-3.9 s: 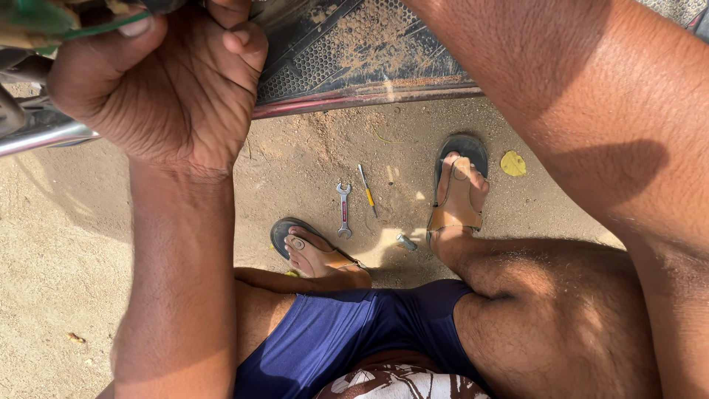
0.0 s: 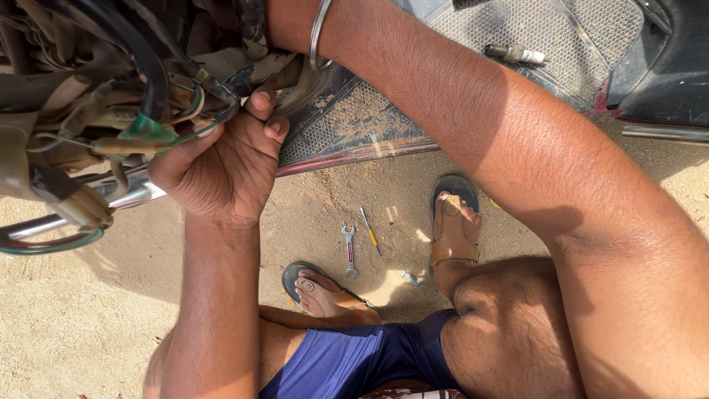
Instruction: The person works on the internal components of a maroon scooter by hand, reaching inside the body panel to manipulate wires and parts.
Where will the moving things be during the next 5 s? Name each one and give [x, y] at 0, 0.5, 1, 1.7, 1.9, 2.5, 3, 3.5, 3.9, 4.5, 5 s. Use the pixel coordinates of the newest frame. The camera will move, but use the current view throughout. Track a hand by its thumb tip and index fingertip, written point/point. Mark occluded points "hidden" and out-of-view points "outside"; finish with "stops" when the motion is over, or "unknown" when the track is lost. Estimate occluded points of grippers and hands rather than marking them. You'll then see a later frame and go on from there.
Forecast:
taped wiring harness bundle: [216, 94] [227, 79] [217, 85] [195, 84] [197, 81] [200, 84] stops
left hand: [213, 127]/[208, 90] [216, 113]/[215, 66] [208, 111]/[213, 53] [200, 108]/[221, 75] [202, 108]/[222, 70] [209, 107]/[226, 74] [210, 106]/[229, 73] [212, 110]/[231, 78] [210, 114]/[228, 77] stops

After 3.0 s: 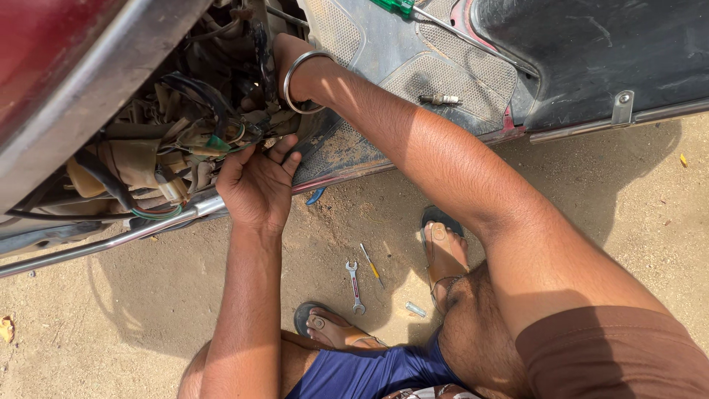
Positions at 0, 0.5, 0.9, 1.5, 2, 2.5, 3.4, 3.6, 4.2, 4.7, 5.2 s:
left hand: [246, 144]/[258, 124] [247, 146]/[260, 127] [247, 148]/[258, 126] [247, 149]/[257, 128] [247, 151]/[255, 129] stops
right hand: [277, 85]/[282, 83] [258, 100]/[264, 88] [271, 91]/[270, 88] [288, 87]/[285, 91] [287, 87]/[285, 92] [289, 88]/[289, 89] [287, 87]/[294, 86] [256, 87]/[274, 85] [290, 88]/[289, 87] [286, 89]/[288, 92] [286, 88]/[287, 85]

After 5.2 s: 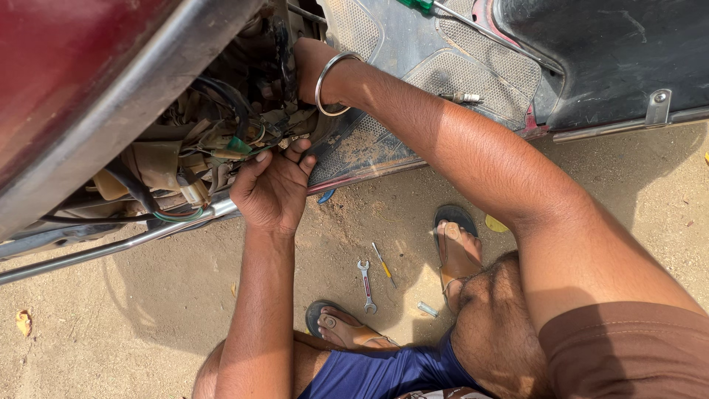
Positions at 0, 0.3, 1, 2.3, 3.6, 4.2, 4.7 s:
right hand: [302, 86]/[303, 84] [303, 86]/[307, 83] [279, 93]/[295, 88] [292, 91]/[297, 90] [299, 90]/[299, 86] [296, 86]/[298, 85] [292, 86]/[295, 84]

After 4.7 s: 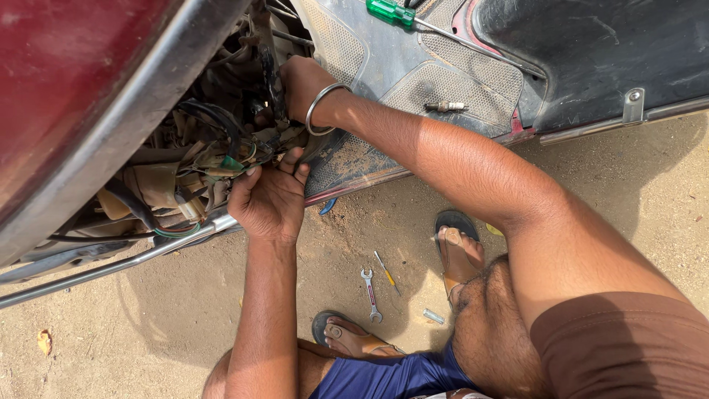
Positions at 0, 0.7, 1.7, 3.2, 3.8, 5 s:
taped wiring harness bundle: [255, 149] [258, 153] [248, 164] [245, 153] [243, 164] [270, 165]
left hand: [255, 167]/[261, 139] [259, 170]/[257, 143] [265, 173]/[257, 164] [254, 169]/[248, 147] [255, 177]/[249, 158] [270, 181]/[263, 158]
right hand: [284, 99]/[287, 97] [292, 104]/[291, 102] [238, 95]/[235, 78] [234, 88]/[232, 75] [232, 102]/[236, 94] [312, 122]/[312, 113]

